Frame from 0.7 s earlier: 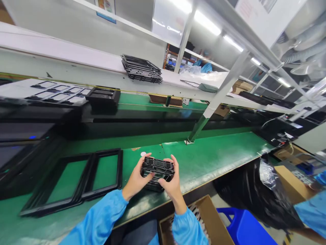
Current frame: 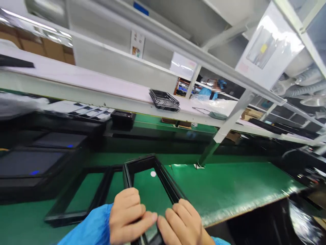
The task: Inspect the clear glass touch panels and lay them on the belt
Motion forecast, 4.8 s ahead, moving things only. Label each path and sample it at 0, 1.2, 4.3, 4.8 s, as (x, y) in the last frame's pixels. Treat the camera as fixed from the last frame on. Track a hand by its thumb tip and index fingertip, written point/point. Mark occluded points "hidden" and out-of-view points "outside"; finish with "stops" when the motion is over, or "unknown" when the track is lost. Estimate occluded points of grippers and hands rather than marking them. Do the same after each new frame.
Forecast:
stack of black plastic frames: (151, 197) (133, 95) (125, 90) (125, 90)
bunch of white foam sleeves: hidden hidden (222, 201) (205, 192)
bunch of white foam sleeves: hidden hidden (209, 188) (187, 196)
left hand: (146, 209)/(152, 208) (120, 168)/(125, 158) (198, 209)/(183, 189) unknown
right hand: (162, 215)/(159, 217) (122, 110)/(126, 82) (213, 206)/(211, 207) (209, 204)/(208, 206)

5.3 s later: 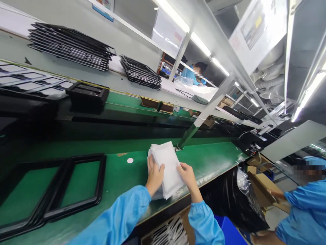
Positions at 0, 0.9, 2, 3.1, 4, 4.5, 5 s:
bunch of white foam sleeves: (167, 167) (171, 160) (146, 173) (146, 173) (144, 177) (145, 174) (146, 170)
left hand: (162, 164)/(156, 155) (169, 156)/(166, 153) (140, 175)/(132, 150) (140, 182)/(133, 157) (140, 180)/(134, 157) stops
right hand: (175, 165)/(175, 164) (178, 156)/(177, 158) (170, 160)/(174, 144) (155, 157)/(156, 159) (153, 165)/(155, 169) (153, 164)/(155, 162) (156, 157)/(160, 159)

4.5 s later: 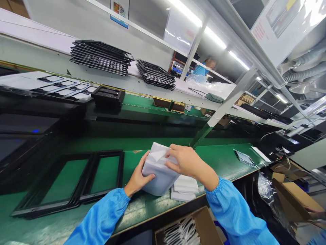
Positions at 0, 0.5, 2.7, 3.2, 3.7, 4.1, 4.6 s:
bunch of white foam sleeves: (159, 170) (161, 167) outside hidden hidden hidden hidden
stack of black plastic frames: hidden hidden hidden (131, 187) (148, 185) (153, 176) (150, 183)
left hand: (155, 174)/(149, 152) (155, 174)/(151, 153) outside unknown
right hand: (167, 161)/(169, 159) (170, 154)/(174, 157) unknown

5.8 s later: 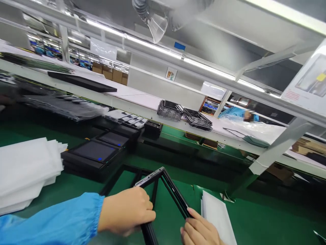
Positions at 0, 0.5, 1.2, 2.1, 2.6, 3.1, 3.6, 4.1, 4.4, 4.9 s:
bunch of white foam sleeves: (218, 218) hidden hidden (215, 219) (211, 211) (215, 217) (210, 218) (212, 216) (213, 214) (217, 215)
stack of black plastic frames: (163, 208) (134, 99) (141, 104) (156, 102) stops
left hand: (136, 222)/(141, 226) (39, 146)/(30, 130) (37, 175)/(37, 168) (211, 215)/(207, 208) (200, 202)/(192, 181) (199, 224)/(191, 195) (194, 222)/(191, 204) (199, 207)/(192, 205) (198, 207)/(195, 204) (201, 202)/(199, 203)
right hand: (186, 228)/(183, 238) (146, 113)/(142, 115) (139, 115)/(143, 95) (222, 218)/(224, 220) (213, 222)/(222, 207) (228, 226)/(220, 210) (213, 213)/(210, 206) (211, 210)/(209, 213) (214, 204)/(213, 208) (213, 200)/(213, 205)

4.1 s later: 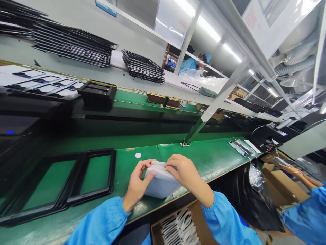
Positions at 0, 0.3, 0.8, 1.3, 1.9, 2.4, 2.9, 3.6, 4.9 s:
bunch of white foam sleeves: (161, 180) (161, 178) (162, 179) (163, 176) (163, 172) (163, 170) (165, 170) (168, 173) (168, 173)
left hand: (154, 171)/(149, 170) (153, 171)/(151, 168) (156, 165)/(154, 167) (160, 176)/(154, 153) (157, 173)/(154, 164) (155, 173)/(152, 165) (154, 175)/(152, 163) (155, 179)/(152, 164) (156, 178)/(153, 168)
right hand: (166, 166)/(165, 170) (168, 161)/(167, 165) (167, 159)/(167, 163) (171, 158)/(171, 161) (175, 158)/(172, 146) (187, 161)/(185, 156) (190, 163)/(189, 159) (189, 164)/(185, 164) (186, 167)/(182, 166)

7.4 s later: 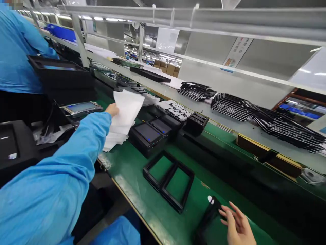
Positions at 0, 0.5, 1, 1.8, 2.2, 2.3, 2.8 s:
stack of black plastic frames: (207, 219) (207, 219) (222, 231) (228, 219) (230, 235) (231, 233) outside

